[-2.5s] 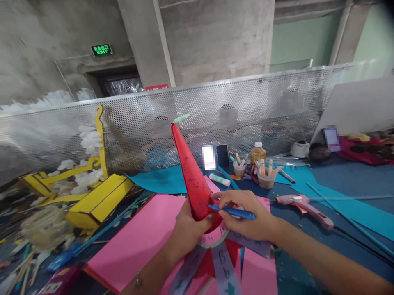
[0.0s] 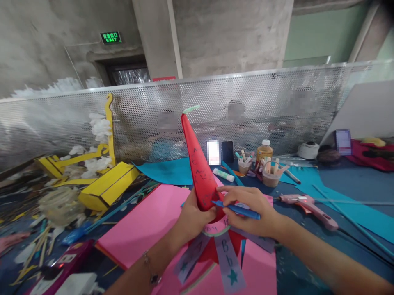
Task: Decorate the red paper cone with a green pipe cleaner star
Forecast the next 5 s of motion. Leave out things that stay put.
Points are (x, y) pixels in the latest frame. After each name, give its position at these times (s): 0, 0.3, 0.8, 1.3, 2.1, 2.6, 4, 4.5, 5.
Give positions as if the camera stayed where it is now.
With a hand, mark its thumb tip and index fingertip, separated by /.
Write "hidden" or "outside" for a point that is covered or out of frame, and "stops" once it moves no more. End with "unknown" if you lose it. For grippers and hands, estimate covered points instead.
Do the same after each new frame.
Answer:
blue marker: (239, 211) (237, 211) (236, 212) (237, 211) (239, 211) (239, 210) (254, 197) (245, 206) (234, 216)
small marker cap: hidden hidden hidden hidden hidden hidden (189, 188) (189, 200) (198, 209)
left hand: (218, 207)/(212, 188) (219, 207)/(212, 188) (219, 206)/(212, 188) (220, 206)/(213, 189) (220, 206)/(212, 189) (220, 205)/(212, 188) (190, 194)/(189, 182) (191, 205)/(194, 191) (200, 221)/(208, 200)
right hand: (228, 208)/(226, 209) (226, 209)/(224, 212) (226, 210)/(224, 212) (228, 209)/(225, 213) (229, 209)/(227, 214) (230, 208)/(228, 210) (236, 190)/(236, 200) (231, 205)/(229, 208) (218, 221)/(217, 217)

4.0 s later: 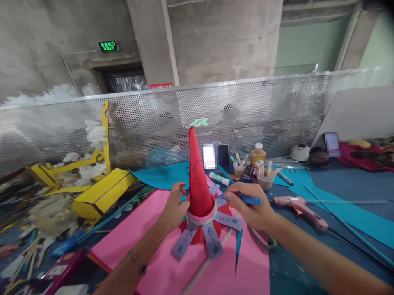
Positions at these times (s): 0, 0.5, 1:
blue marker: (245, 199) (236, 209) (225, 219)
small marker cap: (184, 193) (183, 205) (192, 213)
left hand: (185, 199)/(184, 187) (185, 209)/(188, 195) (194, 226)/(201, 204)
right hand: (228, 193)/(228, 203) (222, 208)/(221, 212) (211, 224)/(209, 221)

